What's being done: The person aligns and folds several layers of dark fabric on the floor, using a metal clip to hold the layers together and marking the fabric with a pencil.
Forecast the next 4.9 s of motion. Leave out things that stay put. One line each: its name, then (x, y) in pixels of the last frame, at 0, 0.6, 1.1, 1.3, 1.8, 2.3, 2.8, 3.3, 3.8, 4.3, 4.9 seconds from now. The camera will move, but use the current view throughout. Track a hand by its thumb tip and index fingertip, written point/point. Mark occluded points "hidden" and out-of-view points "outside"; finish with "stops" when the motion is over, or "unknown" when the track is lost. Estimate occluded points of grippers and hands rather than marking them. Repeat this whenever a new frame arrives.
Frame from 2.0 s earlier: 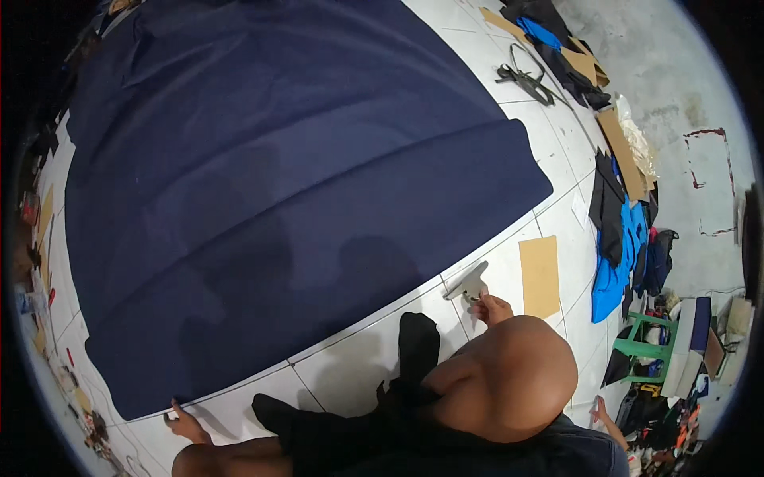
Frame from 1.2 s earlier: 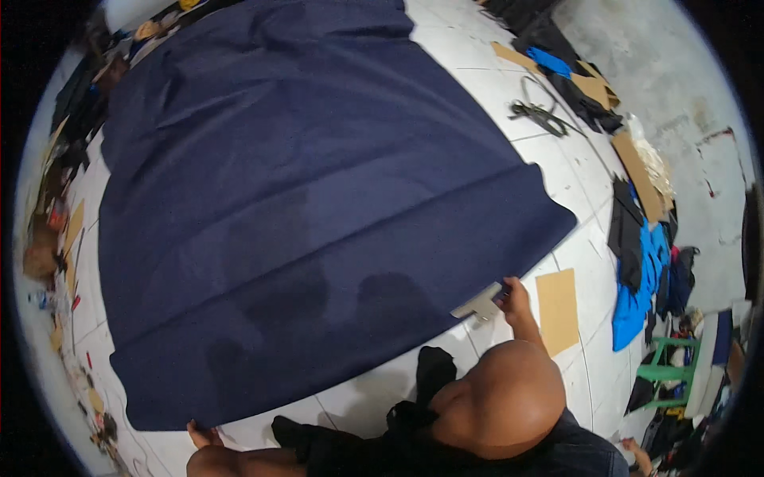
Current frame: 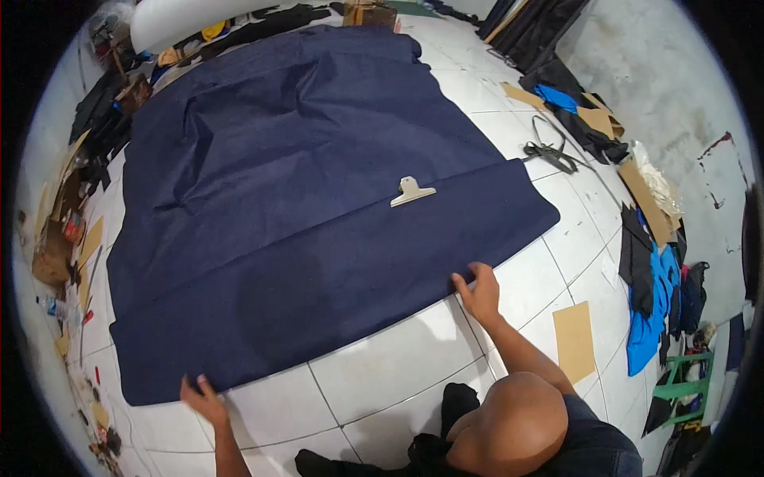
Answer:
navy blue fabric: (304, 191) (274, 225) (255, 250) (263, 259) (263, 294) (299, 267) (303, 238) (344, 209) stops
large metal clip: (412, 192) (412, 192) (412, 192) (412, 192) (412, 192) (412, 192) (412, 192) (412, 192) (412, 192) (450, 256) (524, 346)
left hand: (200, 376)/(184, 376) (234, 409)/(237, 406) (164, 429)/(171, 428) (157, 432)/(166, 428) (170, 458)/(179, 457) (174, 447)/(176, 448) (214, 453)/(212, 451) (262, 417)/(234, 405) (257, 417)/(227, 406) (266, 418)/(233, 400) (231, 418)/(219, 418)
right hand: (452, 275)/(469, 265) (521, 270)/(517, 276) (423, 242)/(412, 217) (405, 237)/(408, 229) (414, 256)/(414, 246) (428, 261)/(424, 247) (403, 286)/(404, 259) (421, 352)/(424, 320) (509, 234)/(522, 223) (420, 229)/(428, 236) (513, 337)/(526, 340)

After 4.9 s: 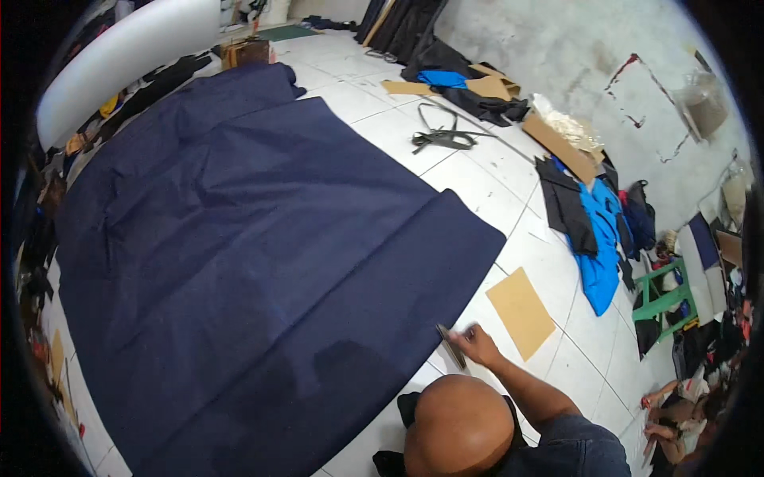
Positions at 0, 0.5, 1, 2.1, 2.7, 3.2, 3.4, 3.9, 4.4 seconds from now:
navy blue fabric: (251, 262) (251, 262) (252, 275) (210, 279) (211, 262) (204, 274) (211, 299) (209, 318) (221, 335)
large metal clip: (454, 346) (462, 350) (432, 348) (340, 268) stops
left hand: outside outside outside (179, 441)/(166, 442) (198, 447)/(184, 450) (205, 466)/(212, 462) outside outside outside
right hand: (451, 333)/(469, 329) (474, 347)/(469, 358) (450, 352)/(444, 360) (370, 259)/(383, 254) (371, 289)/(387, 277) (409, 272)/(404, 269) (445, 273)/(446, 278) (314, 279)/(305, 261) (320, 275)/(320, 271)

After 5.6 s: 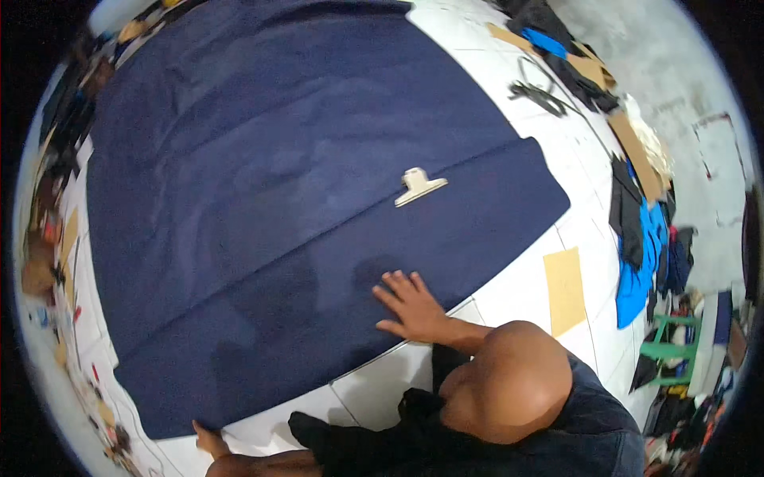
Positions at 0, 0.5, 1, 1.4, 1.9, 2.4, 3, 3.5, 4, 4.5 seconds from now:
navy blue fabric: (292, 197) (319, 160) (319, 160) (327, 156) (338, 154) (336, 152) (306, 173) (306, 173) (306, 173) (201, 255)
large metal clip: (419, 186) (419, 186) (419, 186) (419, 186) (419, 186) (419, 186) (427, 197) (429, 189) (522, 320) hidden
left hand: (193, 412)/(197, 420) (254, 375)/(229, 366) (232, 373)/(207, 356) (306, 263)/(295, 240) (315, 253)/(306, 234) (322, 258)/(310, 238) (324, 259)/(311, 238) (330, 256)/(318, 234) (212, 298)/(207, 293) (170, 422)/(175, 432)
right hand: (383, 317)/(383, 281) (461, 266)/(469, 237) (530, 165)/(540, 159) (507, 148)/(522, 143) (565, 195)/(570, 208) (562, 191)/(571, 199) (410, 191)/(417, 183) (414, 158)/(417, 167) (540, 301)/(543, 299) (508, 212)/(517, 204)

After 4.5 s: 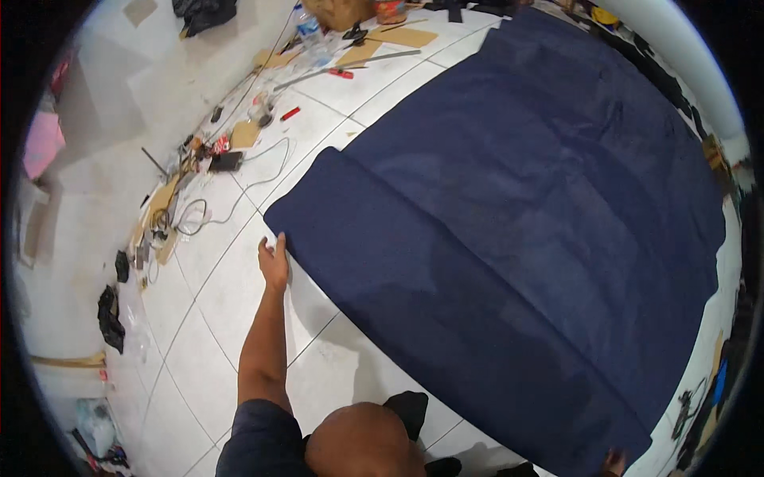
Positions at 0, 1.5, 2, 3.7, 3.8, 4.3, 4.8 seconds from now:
navy blue fabric: (525, 238) (508, 143) (506, 147) (587, 292) (591, 296) (598, 297) (605, 301)
large metal clip: hidden hidden hidden outside outside outside (556, 472)
left hand: (282, 232)/(265, 235) (290, 221)/(275, 224) (285, 224)/(277, 226) (346, 273)/(329, 256) (345, 276)/(329, 258) (422, 328)/(437, 294) (422, 326)/(439, 291)
right hand: (614, 446)/(618, 447) (331, 142)/(345, 153) (337, 147)/(354, 153) (560, 461)/(580, 444) outside/(569, 466) outside (542, 475)/(534, 471)

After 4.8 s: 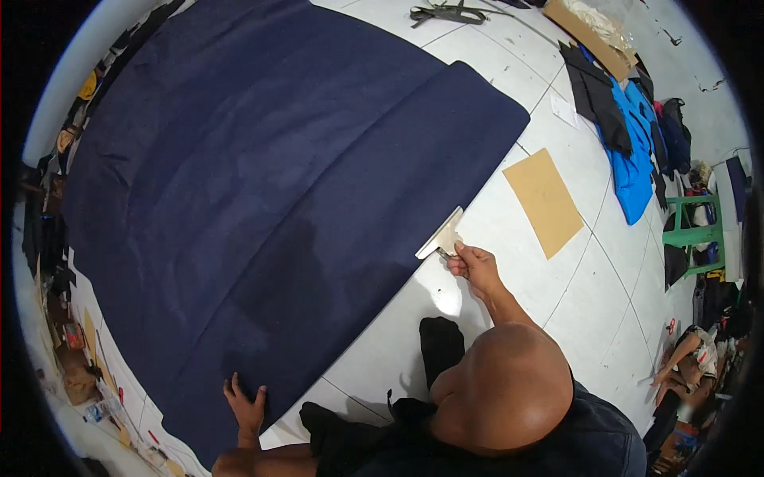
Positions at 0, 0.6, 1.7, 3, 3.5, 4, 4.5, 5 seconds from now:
navy blue fabric: (251, 185) (254, 205) (199, 197) (198, 257) (215, 269) (220, 258) (231, 225) (227, 244)
large metal clip: (443, 236) (449, 237) (288, 161) stops
left hand: (261, 385)/(234, 370) (249, 426)/(263, 425) (243, 361)/(220, 355) (206, 455)/(215, 460) (208, 455)/(215, 451) (224, 475)/(221, 473) (223, 458)/(226, 456) (225, 465)/(225, 458)
right hand: (458, 241)/(452, 249) (469, 199)/(472, 205) (352, 213)/(359, 188) (313, 191)/(293, 176) (291, 186)/(298, 175) (308, 187)/(307, 174) (331, 176)/(334, 163) (338, 208)/(317, 184)

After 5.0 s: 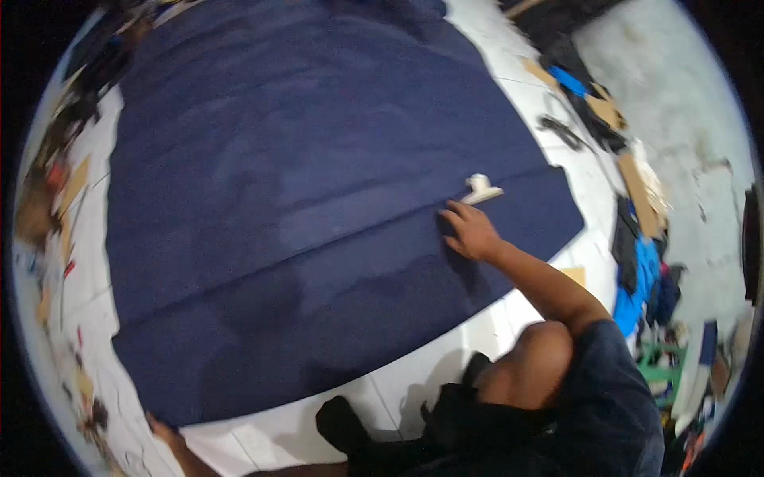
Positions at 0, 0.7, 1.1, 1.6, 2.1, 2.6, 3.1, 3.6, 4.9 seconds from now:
navy blue fabric: (304, 197) (303, 186) (303, 186) (303, 186) (303, 186) (303, 186) (303, 186) (190, 252) (99, 280)
left hand: (137, 417)/(137, 408) (195, 390)/(171, 396) (202, 402)/(177, 404) (191, 394)/(170, 398) (162, 406)/(145, 388) (121, 461)/(110, 446) (160, 435)/(152, 423) (157, 405)/(158, 399) (168, 420)/(165, 417)
right hand: (443, 235)/(438, 206) (328, 325)/(310, 284) (327, 335)/(305, 290) (321, 333)/(286, 283) (327, 326)/(297, 274) (322, 326)/(290, 275) (337, 319)/(298, 262) unknown

